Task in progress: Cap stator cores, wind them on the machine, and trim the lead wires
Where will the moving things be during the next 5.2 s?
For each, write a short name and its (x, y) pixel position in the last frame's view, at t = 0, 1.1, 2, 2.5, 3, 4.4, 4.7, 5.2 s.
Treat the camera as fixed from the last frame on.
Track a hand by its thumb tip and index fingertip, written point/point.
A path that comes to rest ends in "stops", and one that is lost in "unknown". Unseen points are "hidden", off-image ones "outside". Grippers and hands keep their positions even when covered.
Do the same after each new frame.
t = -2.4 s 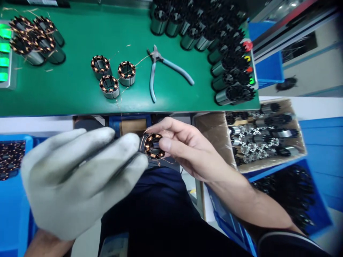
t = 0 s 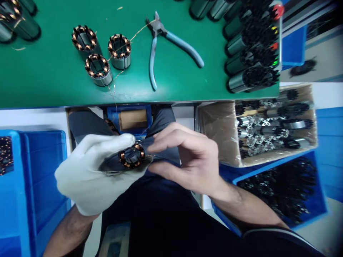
copper-wound stator core: hidden (141, 168) (150, 165) (147, 160) (147, 160) (65, 61) stops
copper-wound stator core: (23, 21) (23, 21) hidden hidden hidden outside (142, 148) (167, 131)
right hand: (146, 166)/(151, 153) (145, 154)/(148, 152) (179, 167)/(170, 160) (182, 172)/(185, 157) (176, 170)/(188, 162) (152, 171)/(148, 171) (155, 162)/(136, 113) (166, 141)/(152, 112)

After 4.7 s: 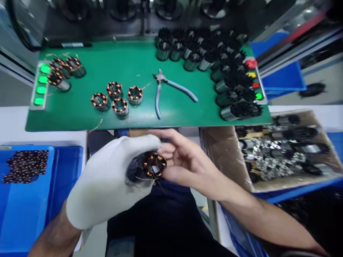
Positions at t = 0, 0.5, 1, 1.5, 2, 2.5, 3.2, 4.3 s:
copper-wound stator core: (153, 166) (173, 153) (166, 165) (163, 171) (154, 174) (152, 175) (150, 178) (158, 172)
left hand: (145, 166)/(155, 145) (142, 165)/(146, 166) (150, 162)/(148, 167) (153, 164)/(150, 168) (160, 179)/(158, 146) unknown
right hand: (161, 176)/(148, 139) (169, 161)/(160, 138) (164, 175)/(156, 144) (162, 182)/(151, 147) (150, 185)/(143, 155) (155, 180)/(161, 168) (150, 174)/(154, 166) (182, 180)/(180, 173)

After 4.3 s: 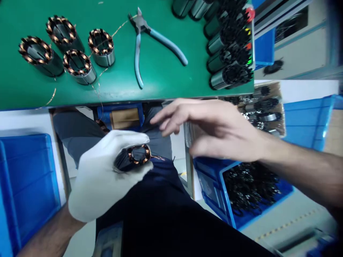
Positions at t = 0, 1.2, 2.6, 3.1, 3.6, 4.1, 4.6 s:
copper-wound stator core: (137, 156) (131, 157) (103, 69) stops
copper-wound stator core: hidden hidden hidden (123, 142) (137, 131) (137, 139) (154, 170)
left hand: (145, 160)/(149, 145) (139, 156)/(144, 152) outside (119, 159)/(92, 122) (113, 162)/(117, 158) (124, 148)/(119, 142) (133, 172)/(128, 159)
right hand: (165, 161)/(163, 152) (169, 177)/(167, 158) (140, 169)/(136, 173) (120, 150)/(109, 125) (137, 138)/(128, 116) (134, 151)/(131, 119) (155, 173)/(126, 133)

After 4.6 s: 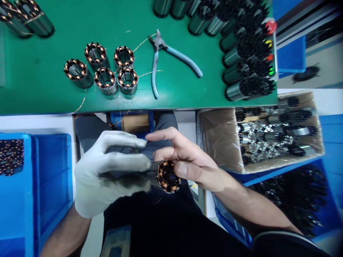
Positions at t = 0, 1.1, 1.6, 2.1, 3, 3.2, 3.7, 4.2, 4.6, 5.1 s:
copper-wound stator core: (168, 175) (153, 160) (146, 156) (141, 154) (139, 168) (149, 153) (151, 167) (152, 167) (152, 170) (152, 171)
right hand: (170, 178)/(143, 138) (154, 163)/(148, 130) (173, 142)/(173, 141) (153, 159)/(158, 158) (146, 164)/(150, 160) (159, 162)/(161, 163) (178, 183)/(173, 173) (171, 182)/(198, 182) (170, 179)/(182, 179) (174, 175)/(180, 176)

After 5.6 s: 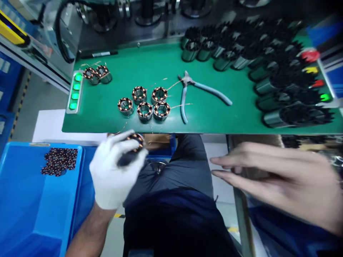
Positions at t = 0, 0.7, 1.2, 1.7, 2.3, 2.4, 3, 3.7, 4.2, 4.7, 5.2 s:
copper-wound stator core: (132, 145) (127, 107) stops
copper-wound stator core: (92, 76) (89, 79) (143, 144) (189, 169) (192, 170) (204, 179) (185, 179) (182, 188) (170, 176) stops
left hand: (142, 148)/(141, 146) (93, 88)/(88, 79) (143, 145)/(118, 108) (153, 177)/(164, 178) (174, 172)/(172, 172) (165, 164)/(164, 170) (172, 173)/(169, 176) (182, 184)/(186, 162) (175, 178)/(164, 159) (181, 173)/(179, 169) (178, 169)/(179, 163)
right hand: (215, 173)/(209, 169) (191, 198)/(181, 199) (198, 183)/(182, 152) (193, 178)/(176, 150) (191, 188)/(187, 147) (208, 192)/(195, 150) (185, 192)/(179, 158) (182, 188)/(187, 177) (182, 188)/(191, 185) (179, 182)/(180, 162) (181, 179)/(185, 175)

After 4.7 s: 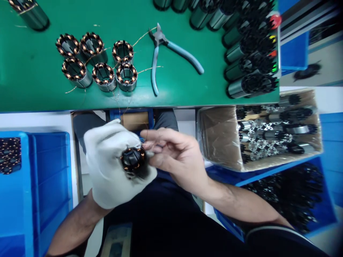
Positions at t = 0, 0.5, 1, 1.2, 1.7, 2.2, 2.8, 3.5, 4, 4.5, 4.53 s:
copper-wound stator core: (134, 160) (137, 157) (146, 162) (145, 166) (145, 161) (151, 170) (149, 165) (37, 73) stops
copper-wound stator core: (31, 12) (31, 12) (31, 12) (31, 12) (31, 12) (31, 12) (31, 12) (31, 12) (87, 88) (154, 138) (154, 139)
left hand: (147, 152)/(142, 147) (145, 148)/(146, 141) (155, 162)/(154, 156) (156, 171)/(160, 148) (158, 168)/(155, 151) (157, 163)/(159, 149) (151, 162)/(154, 153) (19, 50)/outside (94, 97)/outside (125, 162)/(136, 159) (122, 163)/(133, 161)
right hand: (140, 162)/(143, 139) (144, 158)/(150, 153) (154, 168)/(160, 166) (174, 180)/(172, 162) (160, 180)/(185, 179) (160, 171)/(179, 176) (171, 165)/(191, 173) (162, 175)/(158, 174) (169, 159)/(160, 133) (162, 153)/(149, 123) (162, 152)/(149, 123)

